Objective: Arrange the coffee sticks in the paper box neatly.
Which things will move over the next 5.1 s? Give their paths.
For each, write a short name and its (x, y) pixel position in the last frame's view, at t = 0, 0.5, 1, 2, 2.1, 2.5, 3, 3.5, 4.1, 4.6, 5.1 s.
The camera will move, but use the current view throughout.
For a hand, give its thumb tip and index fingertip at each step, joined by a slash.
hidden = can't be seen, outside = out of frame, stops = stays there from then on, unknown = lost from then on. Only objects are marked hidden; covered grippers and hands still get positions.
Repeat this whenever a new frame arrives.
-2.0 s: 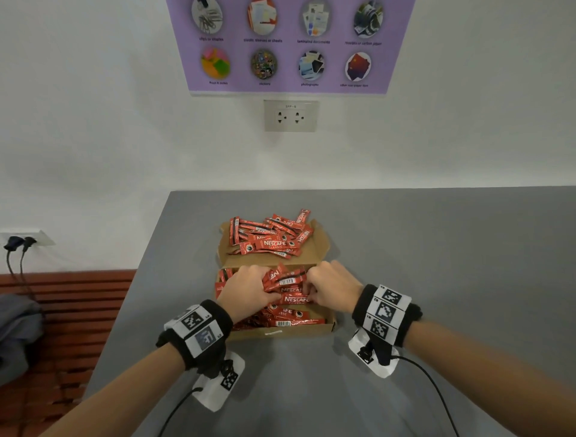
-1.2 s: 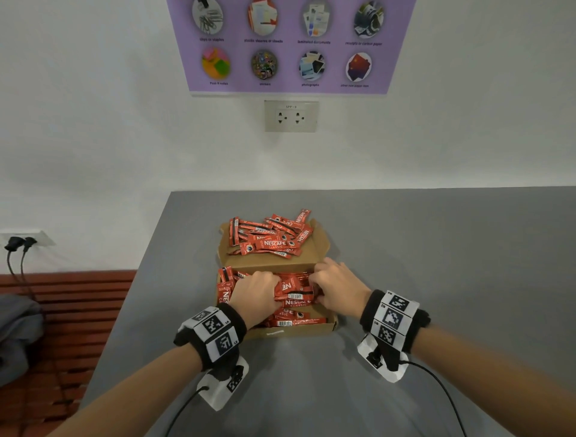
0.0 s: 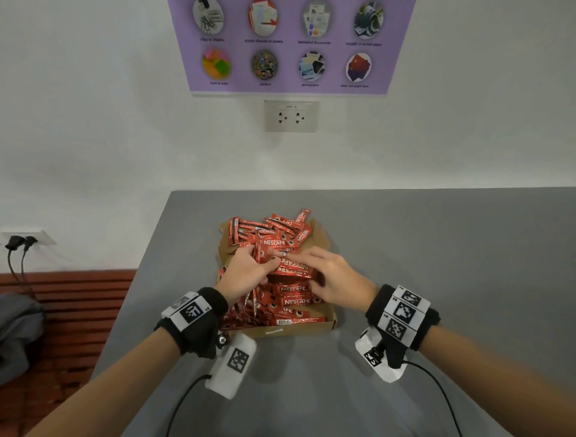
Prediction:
bunch of red coffee sticks: (270, 262) (268, 261) (268, 252) (282, 282) (283, 283) (284, 279) (266, 243) (268, 249) (272, 244) (272, 260) (283, 286)
red Nescafe coffee stick: (293, 268) (291, 274) (307, 255) (298, 295) hidden hidden hidden hidden hidden hidden hidden
red Nescafe coffee stick: hidden hidden hidden hidden hidden hidden (292, 260) (291, 243) (300, 229) (292, 291) hidden
left hand: (280, 257)/(278, 254) (284, 262)/(282, 251) (285, 254)/(287, 256) (283, 292)/(277, 298) (283, 294)/(277, 300) (282, 295)/(279, 289) (280, 235)/(286, 233) (278, 245)/(278, 251) (284, 238)/(286, 242) (281, 269)/(289, 265) (287, 296)/(283, 295)
right hand: (304, 281)/(286, 251) (299, 269)/(297, 266) (298, 265)/(300, 241) (308, 291)/(305, 293) (309, 292)/(305, 295) (302, 298)/(305, 285) (283, 270)/(282, 248) (298, 254)/(309, 219) (290, 242)/(291, 250) (301, 301)/(302, 292) (305, 300)/(304, 299)

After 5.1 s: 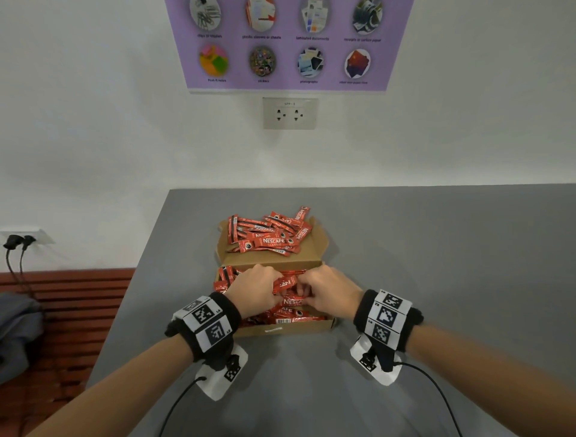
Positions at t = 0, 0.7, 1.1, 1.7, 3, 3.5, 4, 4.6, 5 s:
bunch of red coffee sticks: (282, 284) (281, 287) (280, 287) (277, 313) (265, 263) (269, 265) (281, 268) (280, 285) (278, 283)
red Nescafe coffee stick: hidden hidden hidden hidden (290, 265) (294, 268) (304, 244) (301, 297) (293, 300)
left hand: (286, 294)/(282, 293) (285, 300)/(281, 291) (282, 294)/(282, 281) (283, 315)/(282, 318) (273, 264)/(270, 269) (283, 273)/(282, 272) (297, 281)/(293, 271) (291, 297)/(283, 293) (287, 297)/(280, 295)
right hand: (304, 298)/(303, 297) (310, 296)/(308, 295) (300, 300)/(304, 292) (300, 299)/(300, 296) (300, 263)/(298, 257) (306, 263)/(302, 259) (301, 253)/(300, 252) (305, 294)/(307, 297) (305, 292)/(299, 291)

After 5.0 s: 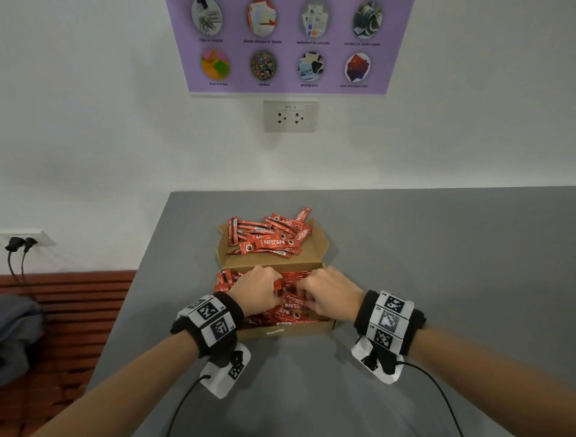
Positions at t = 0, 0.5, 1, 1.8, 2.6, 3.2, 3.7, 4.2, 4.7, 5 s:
bunch of red coffee sticks: (279, 286) (283, 290) (283, 292) (280, 291) (279, 282) (271, 257) (264, 272) (274, 258) (276, 265) (274, 268)
red Nescafe coffee stick: hidden hidden hidden hidden hidden hidden (292, 264) (300, 254) (304, 255) (301, 249)
left hand: (288, 299)/(280, 298) (287, 299)/(281, 303) (287, 301)/(282, 299) (288, 302)/(283, 300) (289, 278)/(284, 281) (269, 220)/(281, 232) (292, 246)/(292, 264) (296, 257)/(296, 257) (299, 274)/(295, 271) (302, 266)/(296, 268)
right hand: (305, 295)/(299, 294) (306, 297)/(302, 297) (306, 302)/(304, 303) (316, 307)/(318, 299) (310, 282)/(305, 283) (274, 266)/(279, 270) (307, 256)/(293, 245) (299, 248)/(297, 222) (302, 258)/(313, 227) (317, 250)/(311, 232)

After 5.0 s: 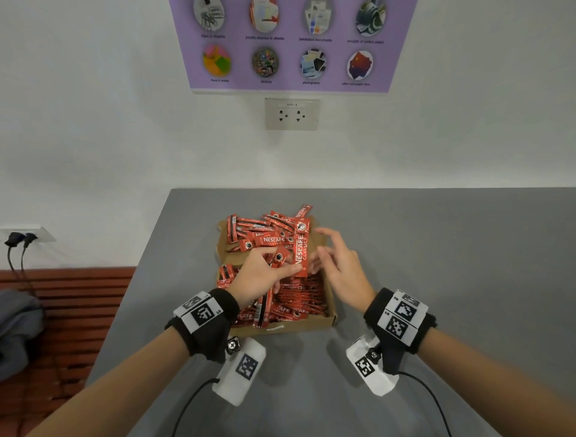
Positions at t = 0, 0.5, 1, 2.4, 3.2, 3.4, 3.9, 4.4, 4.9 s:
bunch of red coffee sticks: (275, 266) (272, 260) (285, 285) (280, 285) (287, 288) (288, 287) (284, 303) (280, 315) (280, 314)
red Nescafe coffee stick: (301, 247) (298, 269) (308, 265) (299, 299) (298, 303) (298, 303) hidden hidden hidden
left hand: (302, 264)/(297, 266) (291, 266)/(294, 261) (296, 300)/(294, 277) (284, 298)/(274, 300) (293, 300)/(294, 282) (291, 300)/(285, 295) (289, 307)/(279, 307) (280, 316)/(291, 308) (292, 323)/(289, 309)
right hand: (317, 248)/(312, 230) (306, 266)/(301, 260) (311, 273)/(311, 273) (310, 298)/(309, 298) (321, 297)/(321, 297) (310, 292)/(310, 295) (302, 298)/(303, 286) stops

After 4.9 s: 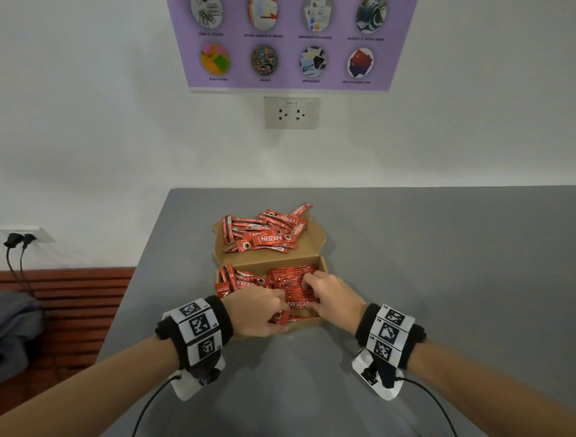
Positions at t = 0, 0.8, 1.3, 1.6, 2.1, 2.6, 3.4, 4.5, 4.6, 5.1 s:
bunch of red coffee sticks: (280, 315) (283, 308) (260, 265) (262, 261) (264, 250) (289, 294) (286, 310) (269, 269) (267, 269) (275, 260)
red Nescafe coffee stick: hidden hidden hidden hidden hidden hidden hidden (276, 335) (295, 363) (295, 363)
left hand: (292, 325)/(289, 310) (284, 310)/(291, 310) (270, 263)/(260, 272) (271, 265)/(268, 267) (277, 232)/(276, 234) (294, 302)/(296, 298) (283, 304)/(293, 303) (280, 247)/(281, 247) (284, 253)/(284, 242) (285, 248)/(279, 251)

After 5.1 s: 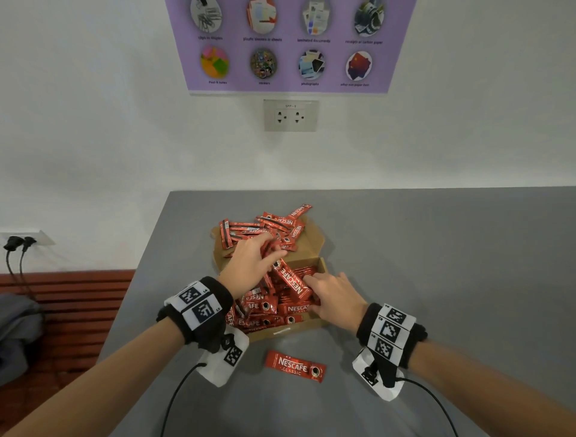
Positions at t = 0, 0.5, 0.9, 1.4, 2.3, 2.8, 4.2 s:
bunch of red coffee sticks: (275, 262) (272, 265) (284, 331) (280, 370) (299, 319) (299, 318) (268, 255)
red Nescafe coffee stick: (295, 366) (295, 366) (295, 366) (309, 364) hidden hidden hidden
left hand: (285, 250)/(279, 253) (281, 237)/(275, 251) (313, 322)/(309, 313) (311, 366)/(305, 357) (296, 311)/(294, 310) (293, 313)/(288, 310) (282, 252)/(277, 255)

